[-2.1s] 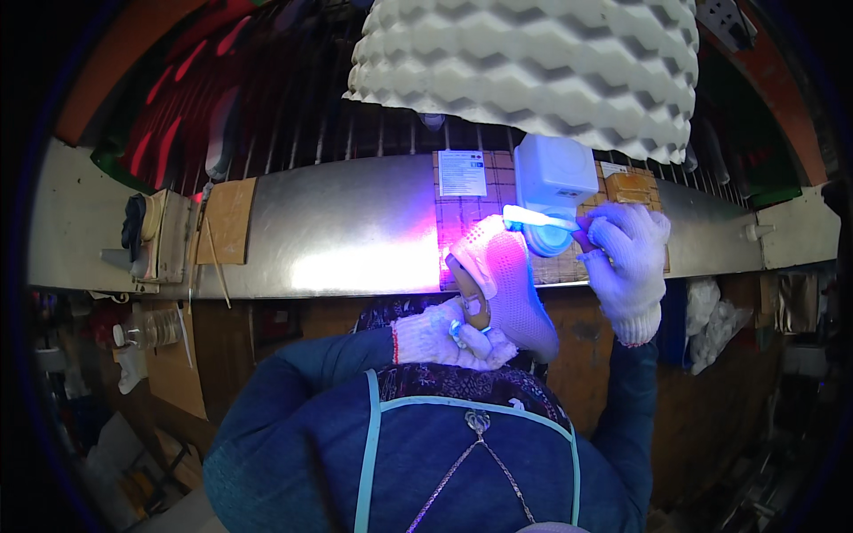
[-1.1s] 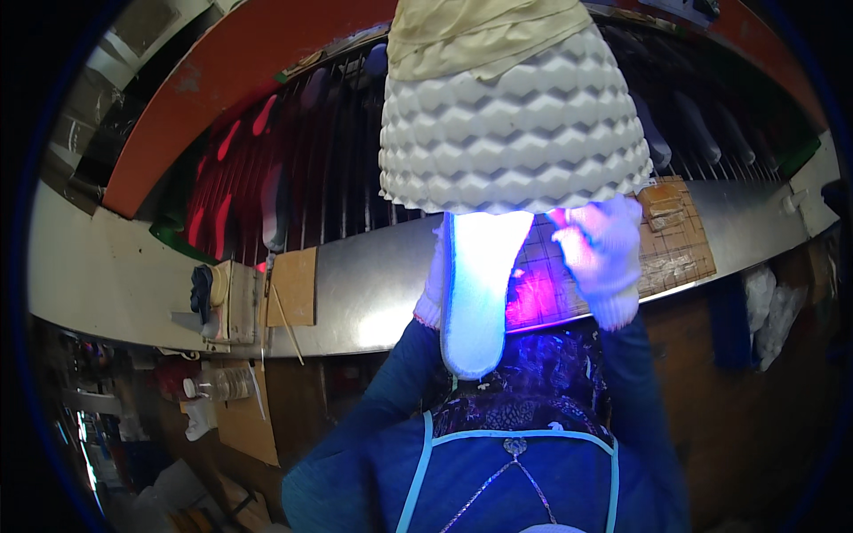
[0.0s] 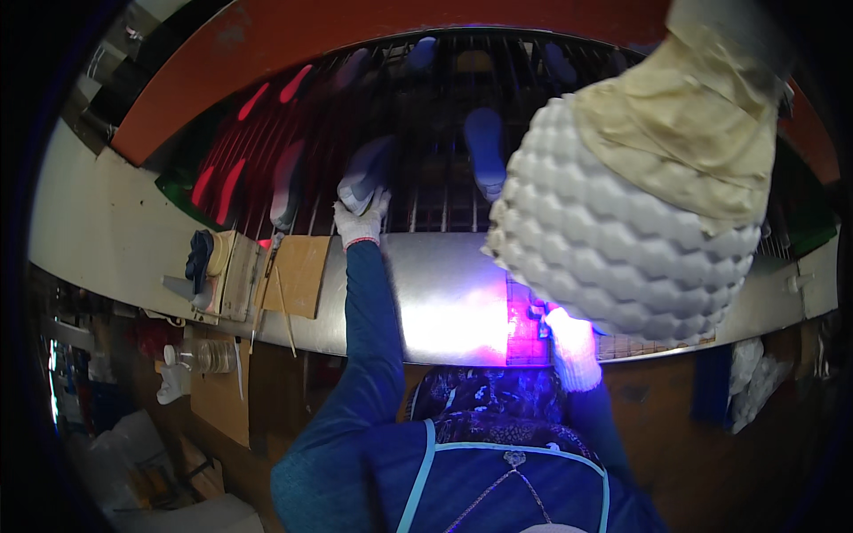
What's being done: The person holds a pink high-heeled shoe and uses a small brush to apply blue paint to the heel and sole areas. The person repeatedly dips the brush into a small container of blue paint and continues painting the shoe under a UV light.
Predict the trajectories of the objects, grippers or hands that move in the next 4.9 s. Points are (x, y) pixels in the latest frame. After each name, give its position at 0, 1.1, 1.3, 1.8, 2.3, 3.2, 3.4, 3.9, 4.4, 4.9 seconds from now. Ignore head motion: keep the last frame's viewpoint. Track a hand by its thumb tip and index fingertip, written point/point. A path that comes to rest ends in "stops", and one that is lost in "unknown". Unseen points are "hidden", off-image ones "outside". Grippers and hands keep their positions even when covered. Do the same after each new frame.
grey knit shoe on a last: (485, 151) (489, 248) (509, 311) (407, 335) (423, 364) (545, 344) (549, 344) (543, 350) (547, 352) (555, 349)
small brush: (540, 313) (565, 320) (570, 321) (632, 321) (627, 311) (621, 310) (589, 331) (581, 290) (613, 291) (630, 289)
left hand: (329, 200)/(349, 186) (434, 230)/(449, 218) (468, 319)/(500, 293) (425, 348)/(394, 310) (469, 150)/(435, 122) (516, 313)/(523, 304) (520, 317)/(528, 310) (516, 337)/(532, 338) (519, 337)/(536, 341) (528, 333)/(548, 337)
right hand: (546, 308)/(545, 302) (525, 282)/(548, 260) (547, 336)/(570, 312) (641, 341)/(644, 336) (638, 331)/(642, 324) (629, 331)/(639, 324) (594, 349)/(603, 342) (587, 310)/(589, 297) (608, 302)/(609, 281) (621, 294)/(631, 292)

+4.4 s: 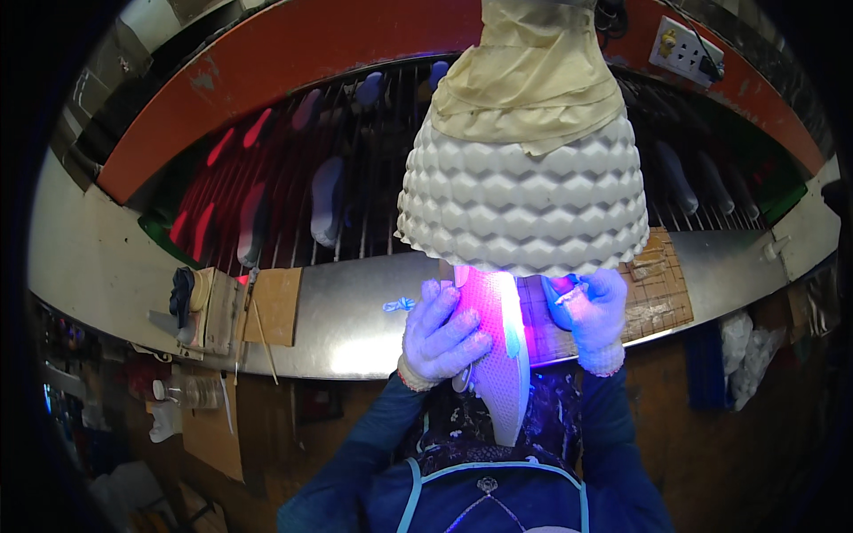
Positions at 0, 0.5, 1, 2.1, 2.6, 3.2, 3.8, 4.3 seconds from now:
grey knit shoe on a last: (496, 344) (504, 339) (504, 331) (494, 322) (497, 307) (489, 303) (483, 285) (485, 274)
small brush: (561, 281) (578, 276) (549, 287) (538, 337) (542, 308) (538, 308) (548, 317) (556, 318)
left hand: (477, 339)/(488, 338) (485, 334)/(499, 332) (483, 327)/(496, 318) (471, 289)/(469, 269) (467, 273)/(464, 259) (458, 279)/(455, 260) (454, 268)/(457, 243) (457, 261)/(460, 241)
right hand: (559, 293)/(556, 272) (570, 283)/(579, 279) (573, 298)/(573, 283) (552, 339)/(556, 327) (553, 330)/(547, 324) (554, 339)/(557, 324) (563, 336)/(575, 337) (563, 340)/(568, 332)

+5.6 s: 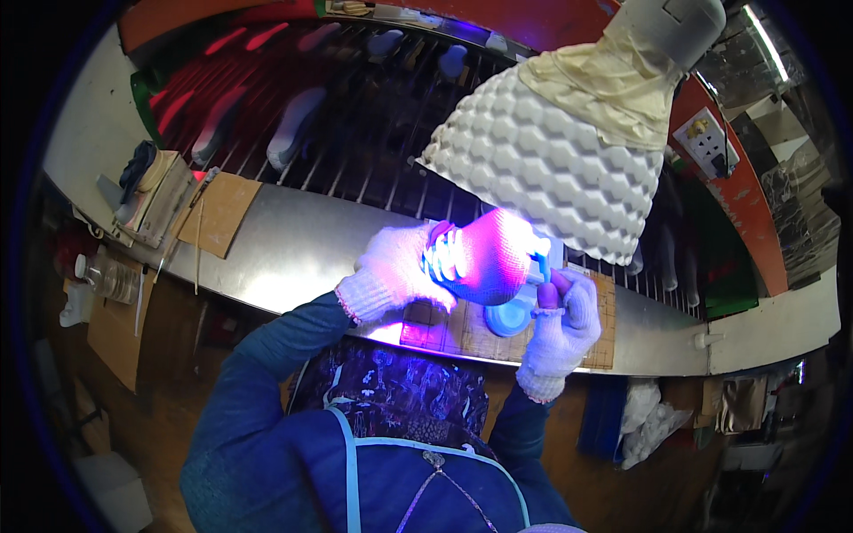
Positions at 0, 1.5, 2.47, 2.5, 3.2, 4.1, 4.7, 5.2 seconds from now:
grey knit shoe on a last: (482, 260) (472, 262) (465, 311) (463, 311) (406, 312) (433, 315) (433, 309) (438, 317)
small brush: (544, 269) (535, 269) (521, 290) (518, 298) (523, 320) (486, 298) (503, 300) (519, 309)
left hand: (460, 307)/(450, 253) (441, 315)/(443, 254) (438, 369)/(464, 322) (437, 371)/(465, 323) (373, 243)/(425, 258) (427, 285)/(422, 248) (431, 300)/(415, 278) (438, 308)/(436, 264)
right hand: (536, 286)/(542, 285) (531, 282)/(541, 276) (527, 313)/(536, 304) (523, 320)/(530, 312) (535, 343)/(539, 340) (486, 324)/(496, 311) (505, 294)/(531, 273) (515, 298)/(530, 280)

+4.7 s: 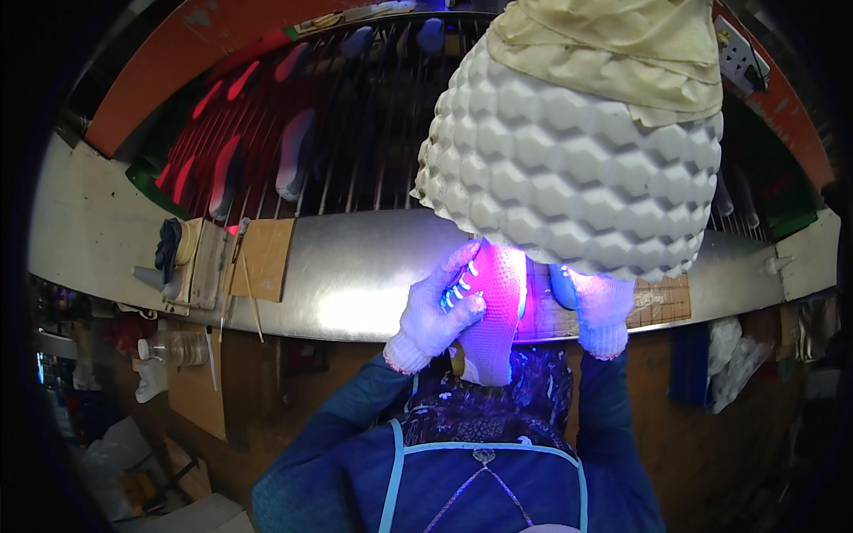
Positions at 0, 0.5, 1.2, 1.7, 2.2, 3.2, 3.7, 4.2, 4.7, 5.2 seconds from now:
grey knit shoe on a last: (490, 306) (499, 311) (509, 303) (505, 299) (504, 299) (493, 288) (486, 269) (483, 256) (480, 269) (478, 262)
small brush: (565, 273) (583, 281) (572, 261) (565, 283) (546, 284) (542, 271) (543, 298) (550, 302) (553, 309) (552, 295)
left hand: (485, 300)/(466, 276) (496, 303)/(485, 255) (505, 273)/(503, 239) (500, 249)/(503, 227) (484, 263)/(485, 231) (486, 266)/(466, 229) (488, 242)/(465, 205) (481, 216)/(467, 200) (458, 227)/(457, 224) (450, 223)/(452, 221)
right hand: (565, 267)/(587, 237) (576, 270)/(588, 247) (578, 278)/(587, 265) (576, 294)/(586, 283) (554, 304)/(552, 298) (554, 297)/(563, 286) (556, 311)/(567, 306) (559, 314)/(570, 311) (577, 325)/(587, 327) (567, 314)/(578, 310)

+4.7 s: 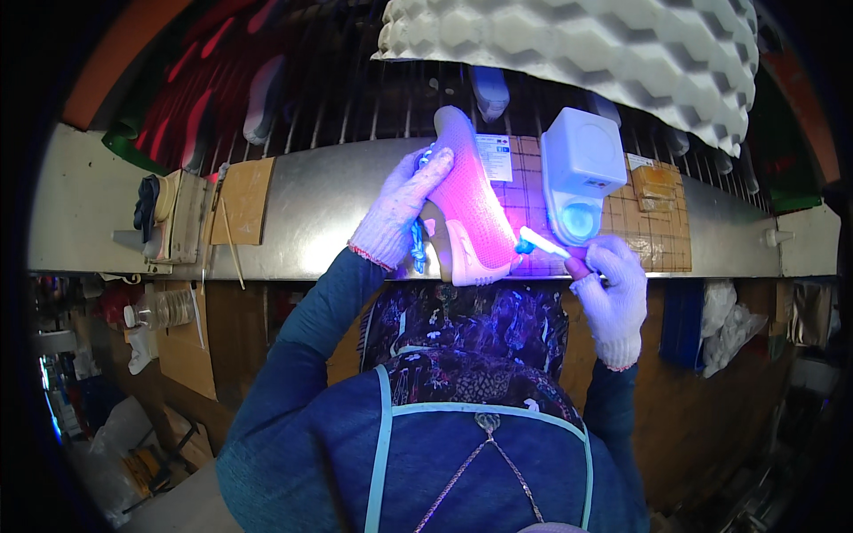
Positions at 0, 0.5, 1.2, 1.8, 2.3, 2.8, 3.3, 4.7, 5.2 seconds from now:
grey knit shoe on a last: (469, 203) (467, 194) (483, 183) (485, 175) (480, 170) (494, 169) (500, 177) (511, 276) (502, 276)
small brush: (549, 248) (548, 233) (572, 219) (578, 200) (574, 195) (579, 192) (581, 179) (557, 211) (542, 227)
left hand: (445, 154)/(445, 155) (435, 150)/(440, 152) (452, 132)/(487, 154) (443, 134)/(477, 146) (434, 126)/(459, 140) (456, 129)/(491, 144) (469, 152)/(500, 186) (498, 288)/(527, 312) (484, 286)/(509, 315)
right hand: (575, 267)/(586, 271) (565, 255)/(577, 251) (593, 239)/(601, 229) (608, 234)/(612, 230) (592, 219)/(601, 210) (597, 211)/(608, 200) (605, 190)/(613, 175) (590, 228)/(594, 212) (573, 252)/(575, 241)

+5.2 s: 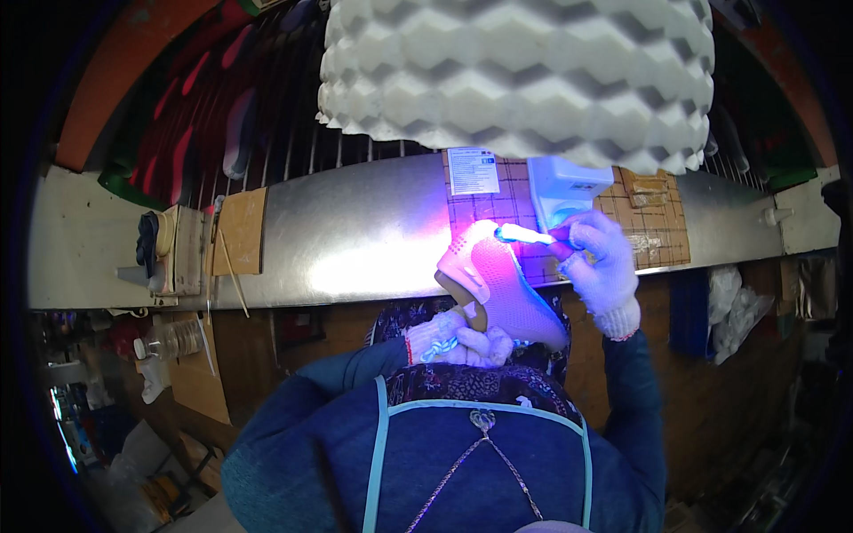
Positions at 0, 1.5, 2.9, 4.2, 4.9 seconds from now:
grey knit shoe on a last: (497, 286) (440, 240) (422, 215) (322, 102) (312, 100)
grey knit shoe on a last: (447, 111) (447, 111) (447, 111) (430, 67) (431, 167)
small brush: (530, 236) (587, 234) (440, 320) (438, 91) hidden
left hand: (480, 298)/(507, 325) (421, 240)/(452, 234) (397, 213)/(444, 212) (280, 150)/(321, 144) (289, 164)/(306, 148)
right hand: (563, 258)/(564, 246) (604, 260)/(608, 255) (481, 321)/(486, 318) (429, 108)/(459, 103) (462, 171)/(477, 157)

